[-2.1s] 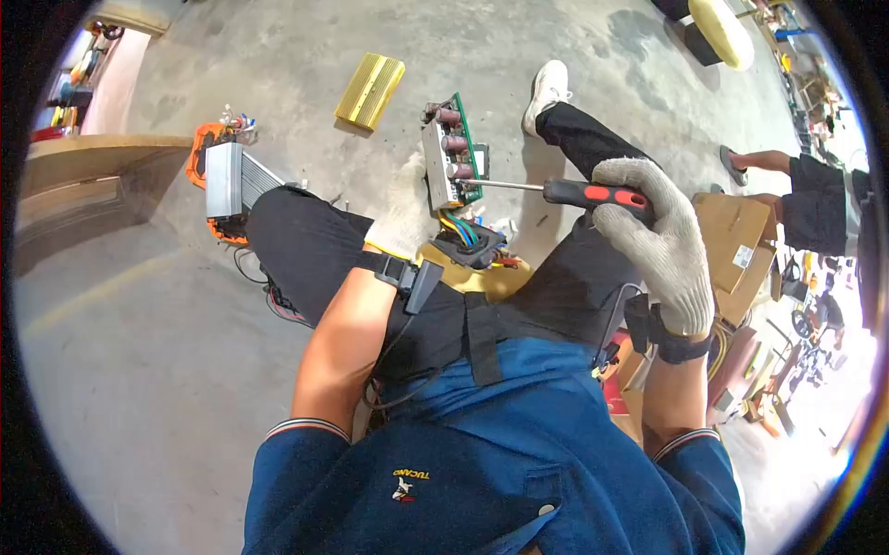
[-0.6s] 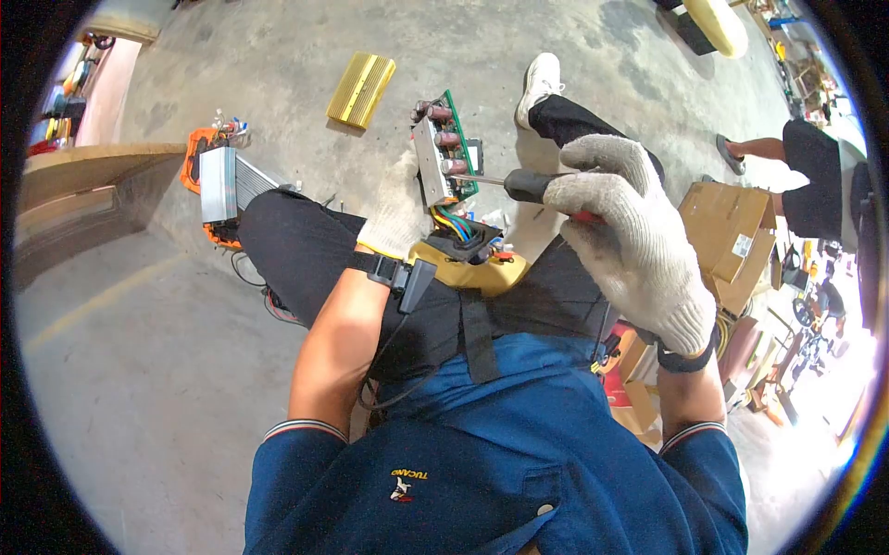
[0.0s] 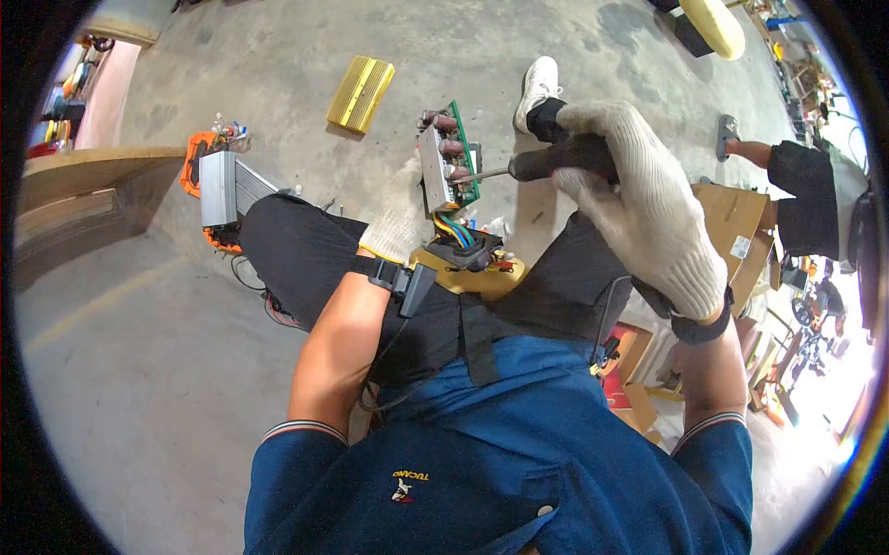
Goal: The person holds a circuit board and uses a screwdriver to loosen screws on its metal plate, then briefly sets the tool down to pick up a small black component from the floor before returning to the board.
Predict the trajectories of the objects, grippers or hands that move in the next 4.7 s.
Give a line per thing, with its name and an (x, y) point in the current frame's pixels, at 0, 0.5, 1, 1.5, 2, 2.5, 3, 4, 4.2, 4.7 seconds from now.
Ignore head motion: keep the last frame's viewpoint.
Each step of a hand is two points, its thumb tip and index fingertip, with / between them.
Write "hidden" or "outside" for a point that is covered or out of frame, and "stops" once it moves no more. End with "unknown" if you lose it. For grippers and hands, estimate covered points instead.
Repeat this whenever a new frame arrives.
green circuit board with metal plate: (447, 166) (447, 167) (448, 166) (449, 167) (447, 164) (447, 165) (448, 165) (441, 161) (439, 163) (412, 156)
red and black screwdriver: (531, 166) (532, 168) (530, 174) (532, 182) (528, 184) (530, 181) (533, 182) (532, 170) (529, 165) (552, 101)
left hand: (427, 142)/(443, 139) (428, 143)/(445, 135) (427, 147)/(447, 138) (421, 144)/(447, 133) (424, 144)/(445, 134) (424, 141)/(447, 132) (425, 139)/(449, 129) (416, 139)/(435, 129) (415, 144)/(430, 132) (389, 130)/(396, 109)
right hand: (571, 176)/(571, 111) (580, 170)/(578, 108) (567, 190)/(576, 122) (578, 187)/(584, 123) (574, 205)/(580, 140) (572, 197)/(584, 133) (574, 195)/(586, 136) (575, 193)/(570, 140) (570, 183)/(564, 142) (583, 105)/(583, 102)

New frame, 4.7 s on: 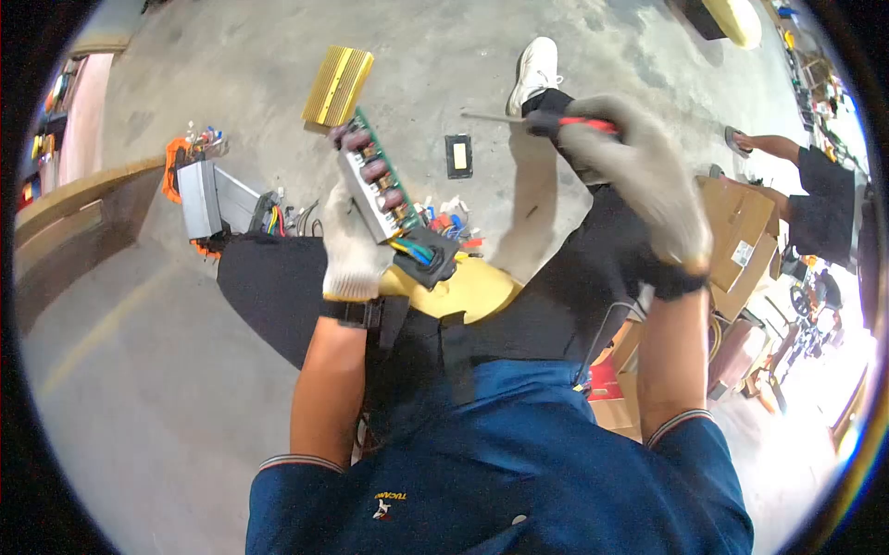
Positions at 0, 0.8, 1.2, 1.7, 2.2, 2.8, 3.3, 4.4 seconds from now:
green circuit board with metal plate: (378, 187) (386, 195) (378, 193) (380, 189) (384, 190) (383, 189) (392, 193) (397, 197)
red and black screwdriver: (539, 122) (473, 185) (462, 179) (462, 177) (462, 167) (507, 176) (514, 215) (522, 230)
left hand: (350, 160)/(356, 133) (348, 182)/(384, 177) (352, 178)/(387, 171) (353, 173)/(394, 170) (355, 175)/(396, 168) (340, 172)/(378, 154) (355, 174)/(403, 154) (356, 174)/(413, 168)
right hand: (576, 132)/(578, 120) (475, 180)/(483, 184) (464, 179)/(473, 183) (462, 177)/(470, 182) (469, 169)/(472, 170) (542, 198)/(536, 170) (552, 246)/(550, 206) (558, 260)/(558, 222)

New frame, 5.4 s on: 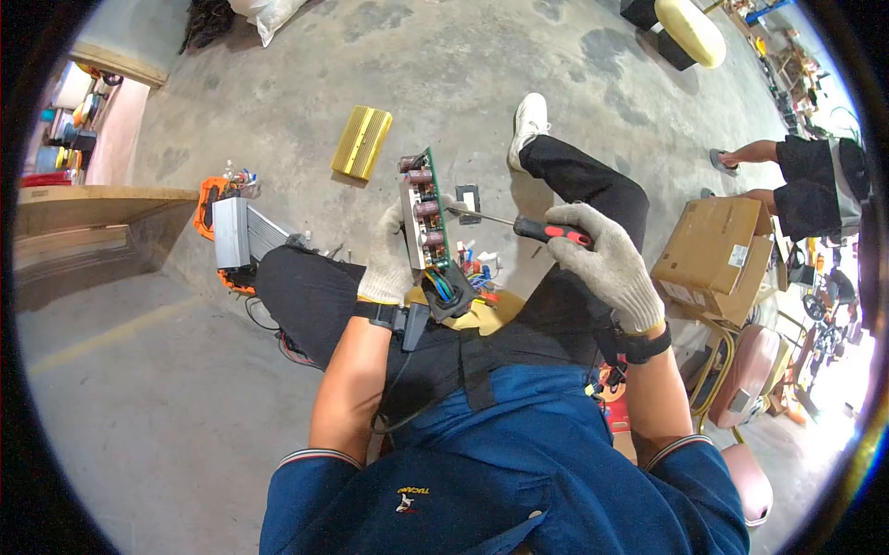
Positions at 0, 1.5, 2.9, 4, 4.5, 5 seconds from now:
red and black screwdriver: (525, 226) (520, 225) (519, 224) (555, 212) (540, 240) (526, 234)
left hand: (413, 198)/(435, 190) (395, 193)/(434, 189) (399, 192)/(417, 180) (407, 192)/(430, 173) (408, 195)/(436, 183) (410, 194)/(433, 181)
right hand: (556, 245)/(554, 220) (552, 235)/(548, 225) (552, 237)/(548, 222) (593, 240)/(594, 209) (590, 265)/(589, 224) (577, 256)/(571, 210)

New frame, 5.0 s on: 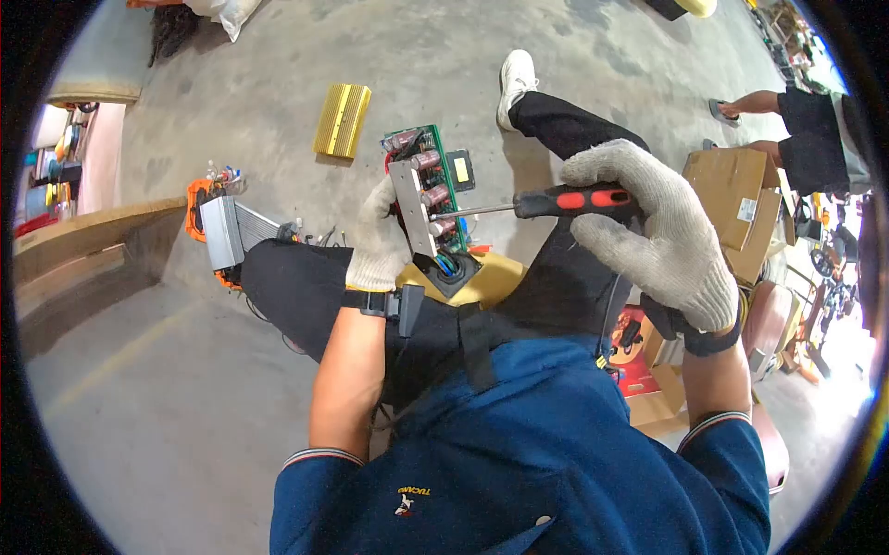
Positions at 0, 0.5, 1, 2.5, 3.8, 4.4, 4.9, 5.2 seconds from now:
red and black screwdriver: (532, 204) (521, 200) (509, 209) (521, 191) (521, 196) (522, 208) (524, 207) (517, 203)
left hand: (398, 173)/(421, 156) (393, 168)/(419, 154) (389, 170)/(419, 157) (374, 168)/(406, 145) (378, 178)/(418, 164) (382, 172)/(406, 154) stops
right hand: (592, 224)/(580, 171) (579, 229)/(567, 177) (555, 244)/(535, 199) (568, 196)/(581, 148) (567, 192)/(573, 139) (569, 203)/(582, 148) (572, 209)/(575, 141) (568, 201)/(565, 130)

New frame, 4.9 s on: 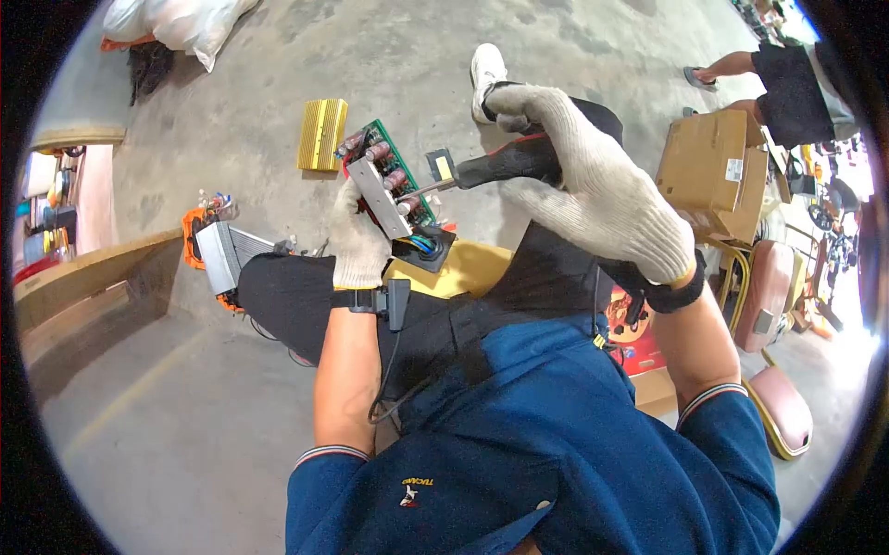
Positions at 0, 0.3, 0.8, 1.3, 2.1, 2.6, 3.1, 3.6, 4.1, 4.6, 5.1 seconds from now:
red and black screwdriver: (474, 172) (467, 170) (448, 163) (453, 168) (450, 169) (439, 167) (445, 172) (441, 168) (432, 165) (440, 171) (420, 174)
right hand: (523, 168)/(512, 101) (519, 161)/(503, 93) (494, 152)/(471, 83) (511, 146)/(487, 83) (502, 158)/(480, 99) (501, 163)/(460, 101) (493, 157)/(467, 94) (492, 157)/(469, 97) (474, 148)/(449, 96) (499, 154)/(471, 93) (478, 191)/(437, 109)

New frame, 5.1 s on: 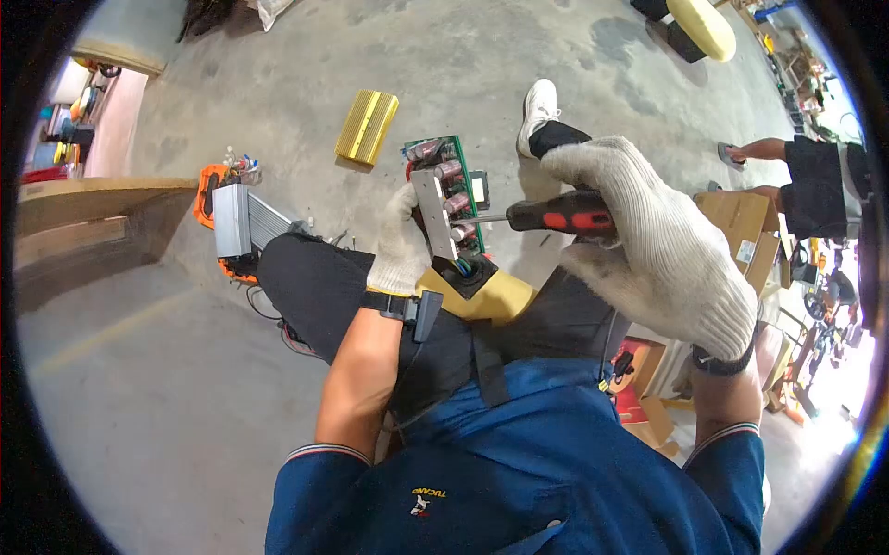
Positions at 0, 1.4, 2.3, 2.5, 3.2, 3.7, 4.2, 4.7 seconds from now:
green circuit board with metal plate: (444, 205) (431, 192) (422, 196) (419, 198) (424, 189) (429, 197) stops
red and black screwdriver: (525, 215) (516, 145) (527, 200) (526, 200) (534, 167) (546, 204) stops
left hand: (414, 177)/(441, 167) (403, 167)/(416, 155) (397, 180)/(413, 173) (396, 183)/(414, 180) (402, 169)/(413, 151) (385, 172)/(431, 160) (401, 173)/(425, 160) (391, 173)/(444, 173)
right hand: (571, 245)/(561, 162) (521, 145)/(524, 159) (525, 205)/(531, 218) (526, 206)/(531, 221) (544, 171)/(544, 177) (568, 216)/(558, 210) stops

